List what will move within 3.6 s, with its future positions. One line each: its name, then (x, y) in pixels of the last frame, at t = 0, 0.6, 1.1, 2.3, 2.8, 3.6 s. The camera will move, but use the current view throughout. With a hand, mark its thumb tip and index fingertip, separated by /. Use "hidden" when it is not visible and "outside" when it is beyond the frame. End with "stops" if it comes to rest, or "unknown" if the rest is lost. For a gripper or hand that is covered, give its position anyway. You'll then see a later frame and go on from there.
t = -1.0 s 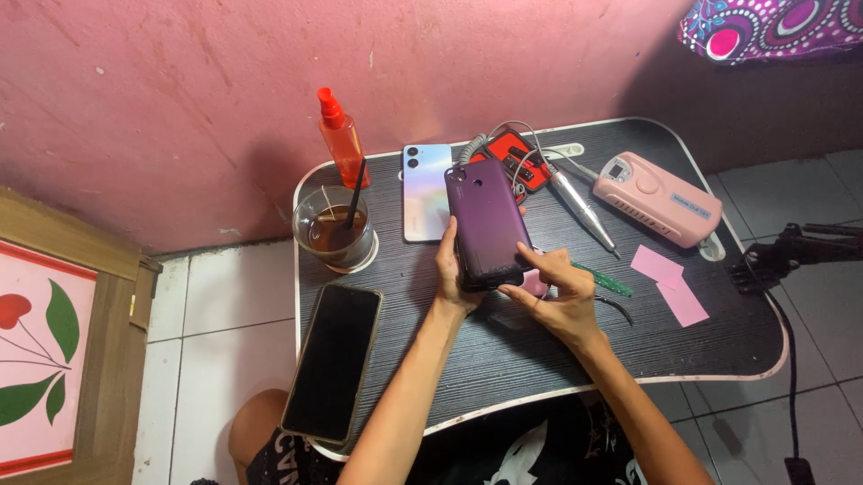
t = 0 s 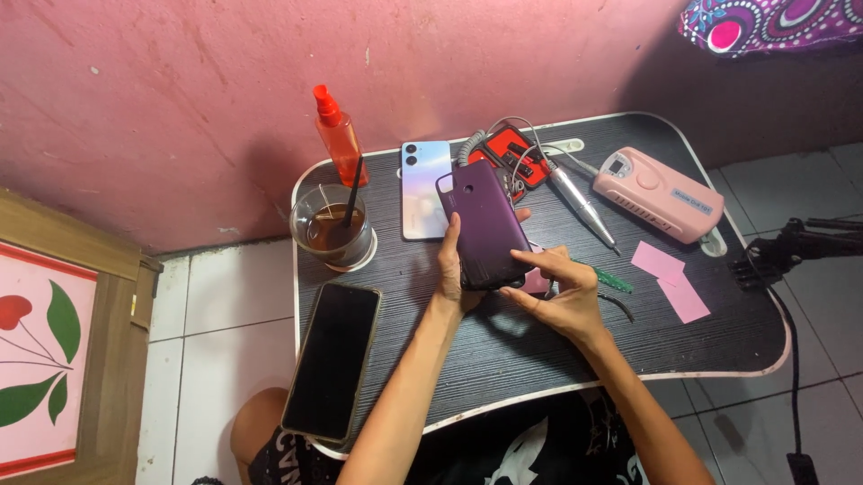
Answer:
purple phone back cover: (483, 220) (537, 200) (646, 171) (598, 158) stops
black phone body with white battery: (485, 234) (490, 232) (490, 232) (490, 232) (470, 229) (415, 232)
left hand: (454, 210)/(511, 205) (505, 268)/(493, 229) (501, 267)/(504, 209) (451, 211)/(514, 204) (450, 228)/(467, 213) (445, 285)/(420, 222)
right hand: (501, 293)/(513, 251) (588, 231)/(588, 216) (661, 203)/(671, 192) (518, 294)/(516, 276) (480, 295)/(479, 276) (507, 226)/(497, 215)

